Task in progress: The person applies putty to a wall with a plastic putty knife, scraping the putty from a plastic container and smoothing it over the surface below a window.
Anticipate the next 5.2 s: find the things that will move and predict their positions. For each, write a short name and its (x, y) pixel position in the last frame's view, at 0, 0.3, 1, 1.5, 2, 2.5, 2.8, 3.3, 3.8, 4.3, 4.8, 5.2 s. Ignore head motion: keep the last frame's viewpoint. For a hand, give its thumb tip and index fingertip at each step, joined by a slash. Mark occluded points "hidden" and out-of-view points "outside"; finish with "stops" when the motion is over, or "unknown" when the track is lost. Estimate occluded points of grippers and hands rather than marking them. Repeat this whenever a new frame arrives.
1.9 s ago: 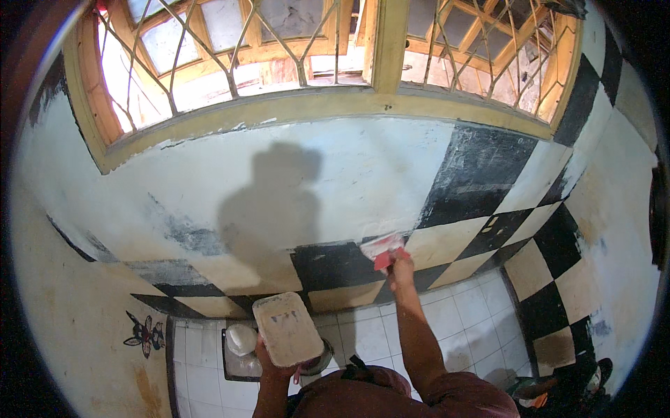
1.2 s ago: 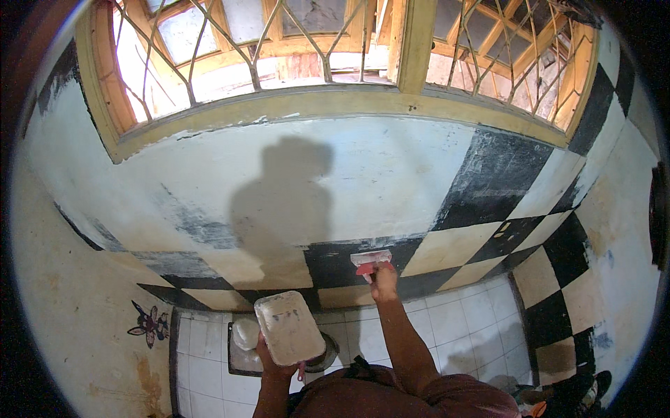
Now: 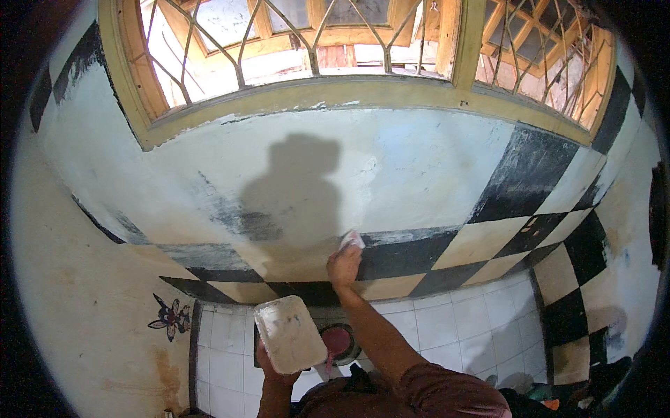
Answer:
red plastic putty knife: (351, 243) (362, 266) (403, 254) (322, 250) (450, 242) (401, 253) (457, 239) (382, 262) (397, 243) (398, 262) (402, 240) (362, 265)
rectangular plastic putty container: (290, 334) (293, 333) (291, 334) (282, 334) (282, 337) (332, 312) (332, 314) (328, 310) (317, 319) (304, 326) (301, 332) (297, 337)
left hand: (259, 335)/(280, 319) (268, 330)/(288, 315) (278, 340)/(283, 321) (257, 337)/(276, 318) (256, 336)/(276, 320) (302, 314)/(322, 299) (307, 316)/(326, 302) (298, 312)/(317, 298) (297, 324)/(308, 307) (278, 326)/(299, 311) (273, 336)/(291, 318) (267, 343)/(286, 325)
right hand: (339, 254)/(353, 247) (369, 264)/(363, 261) (393, 256)/(398, 252) (322, 265)/(334, 257) (439, 247)/(449, 241) (397, 269)/(405, 257) (451, 247)/(459, 237) (379, 271)/(382, 265) (389, 246)/(403, 238) (399, 266)/(398, 263) (391, 244)/(398, 241) (360, 269)/(361, 267)

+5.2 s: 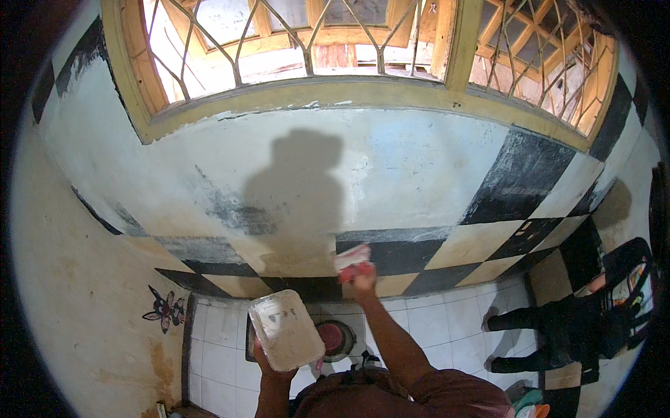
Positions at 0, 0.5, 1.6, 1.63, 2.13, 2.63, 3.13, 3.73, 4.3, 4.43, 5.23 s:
red plastic putty knife: (354, 262) (388, 230) (360, 262) (363, 267) (415, 237) (450, 235) (350, 240) (413, 225) (470, 233) (448, 221) (335, 293)
rectangular plastic putty container: (286, 330) (289, 329) (293, 330) (286, 333) (313, 318) (336, 311) (322, 317) (310, 320) (299, 319) (296, 323) (303, 317)
left hand: (256, 335)/(276, 318) (262, 336)/(281, 317) (265, 336)/(278, 318) (261, 336)/(276, 319) (284, 325)/(305, 311) (308, 313)/(327, 298) (293, 323)/(317, 306) (277, 330)/(297, 309) (267, 323)/(289, 305) (267, 325)/(288, 309) (279, 319)/(296, 301)
right hand: (351, 266)/(352, 265) (394, 229)/(395, 229) (354, 266)/(356, 266) (366, 266)/(366, 267) (402, 241)/(407, 238) (445, 244)/(449, 250) (355, 250)/(359, 249) (425, 221)/(424, 223) (460, 240)/(463, 243) (444, 229)/(445, 231) (352, 284)/(351, 277)

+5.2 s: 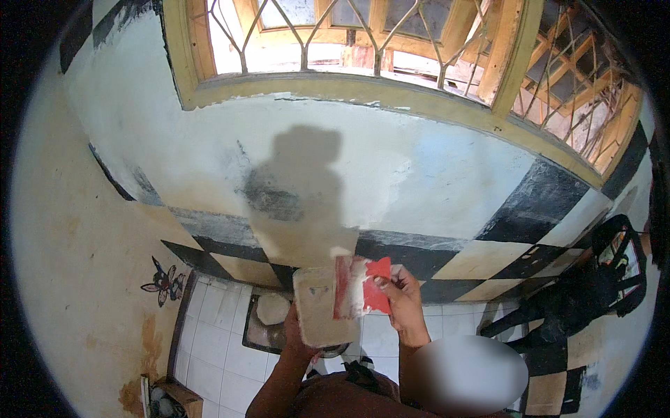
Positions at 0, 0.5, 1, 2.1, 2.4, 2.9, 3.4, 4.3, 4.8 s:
red plastic putty knife: (362, 286) (363, 290) (354, 286) (384, 283) (401, 273) (440, 233) (457, 153) (432, 199) (464, 152)
rectangular plastic putty container: (326, 306) (339, 296) (351, 293) (356, 290) (361, 283) (362, 281) (347, 291) (334, 301) (317, 313)
left hand: (303, 306)/(319, 290) (323, 296)/(333, 275) (325, 284)/(345, 270) (326, 281)/(349, 270) (340, 279)/(352, 265) (335, 272)/(354, 260) (319, 283)/(340, 271) (303, 298)/(326, 285) (287, 312)/(309, 299)
right hand: (380, 279)/(380, 273) (377, 283)/(384, 281) (363, 282)/(364, 275) (393, 281)/(396, 277) (419, 273)/(418, 266) (453, 241)/(450, 233) (461, 176)/(462, 160) (428, 218)/(422, 200) (449, 154)/(453, 161)

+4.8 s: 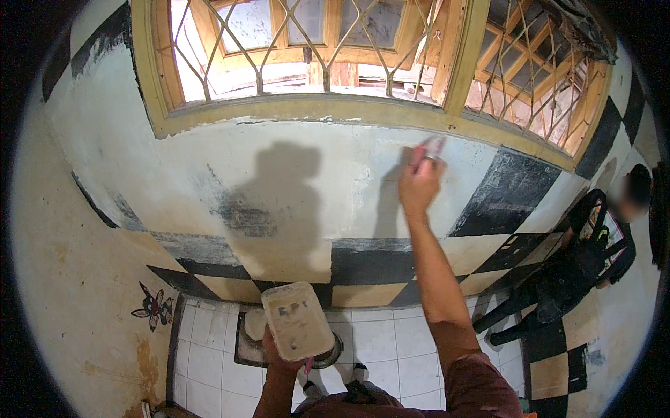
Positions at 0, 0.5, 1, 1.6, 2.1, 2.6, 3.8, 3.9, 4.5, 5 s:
red plastic putty knife: (426, 154) (396, 172) (450, 181) (451, 205) (430, 163) (498, 175) (412, 199) (426, 173) (497, 188) (338, 166)
rectangular plastic putty container: (297, 321) (305, 314) (319, 312) (335, 308) (354, 302) (353, 306) (342, 320) (345, 317) (343, 321) (327, 332)
left hand: (269, 322)/(288, 308) (275, 315)/(297, 302) (291, 311)/(310, 300) (308, 307)/(327, 295) (330, 302)/(348, 289) (331, 308)/(348, 294) (318, 322)/(337, 307) (349, 324)/(345, 305) (324, 323)/(339, 308) (299, 342)/(312, 318)
right hand: (411, 157)/(416, 163) (392, 191)/(390, 180) (445, 201)/(442, 192) (454, 222)/(452, 218) (414, 170)/(413, 166) (489, 184)/(493, 189) (409, 227)/(409, 222) (419, 201)/(421, 196) (481, 197)/(487, 204) (326, 180)/(331, 172)

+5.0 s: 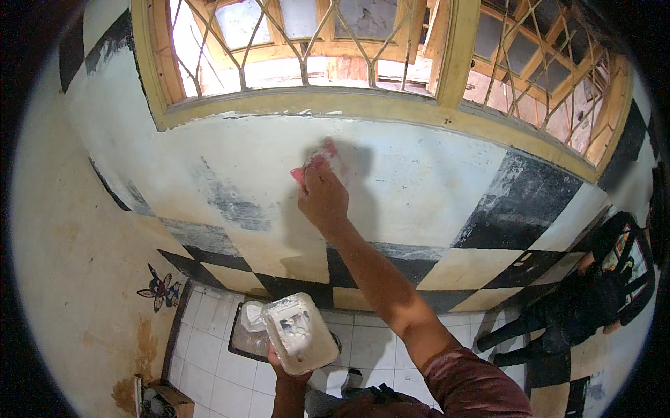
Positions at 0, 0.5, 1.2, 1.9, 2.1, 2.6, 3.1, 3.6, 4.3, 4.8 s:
red plastic putty knife: (317, 163) (387, 202) (373, 189) (418, 172) (408, 224) (434, 219) (455, 216) (442, 227) (479, 179) (428, 245)
rectangular plastic putty container: (299, 333) (317, 329) (318, 331) (330, 328) (325, 327) (331, 322) (333, 320) (347, 319) (346, 323) (337, 328)
left hand: (268, 339)/(287, 317) (292, 331)/(309, 317) (296, 331)/(311, 316) (305, 328)/(322, 314) (299, 325)/(318, 311) (305, 322)/(327, 309) (303, 317)/(328, 304) (317, 319)/(339, 305) (321, 320)/(341, 309) (310, 324)/(331, 313)
right hand: (304, 177)/(310, 169) (378, 228)/(378, 225) (365, 217)/(363, 206) (409, 193)/(412, 184) (407, 235)/(404, 225) (434, 234)/(435, 232) (457, 229)/(455, 223) (438, 240)/(437, 234) (477, 198)/(474, 193) (428, 262)/(427, 256)

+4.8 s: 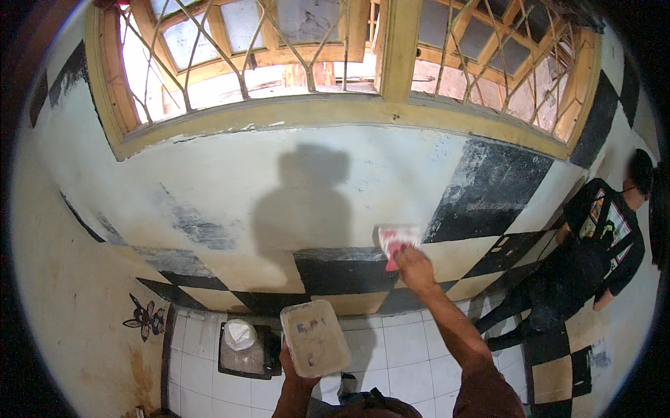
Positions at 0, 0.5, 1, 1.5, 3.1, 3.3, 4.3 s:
red plastic putty knife: (399, 245) (371, 232) (327, 168) (401, 197) (279, 292) stops
rectangular plastic putty container: (315, 339) (293, 336) (253, 330) (235, 325) (250, 298) stops
left hand: (287, 337)/(307, 324) (267, 346)/(282, 325) (236, 336)/(248, 316) (218, 330)/(230, 315) (228, 290)/(244, 278) (243, 294)/(246, 276) (225, 286)/(246, 275)
right hand: (402, 262)/(400, 256) (369, 247)/(364, 241) (325, 192)/(323, 189) (391, 204)/(397, 210) (288, 288)/(288, 284) (284, 286)/(284, 279) (280, 286)/(281, 279)

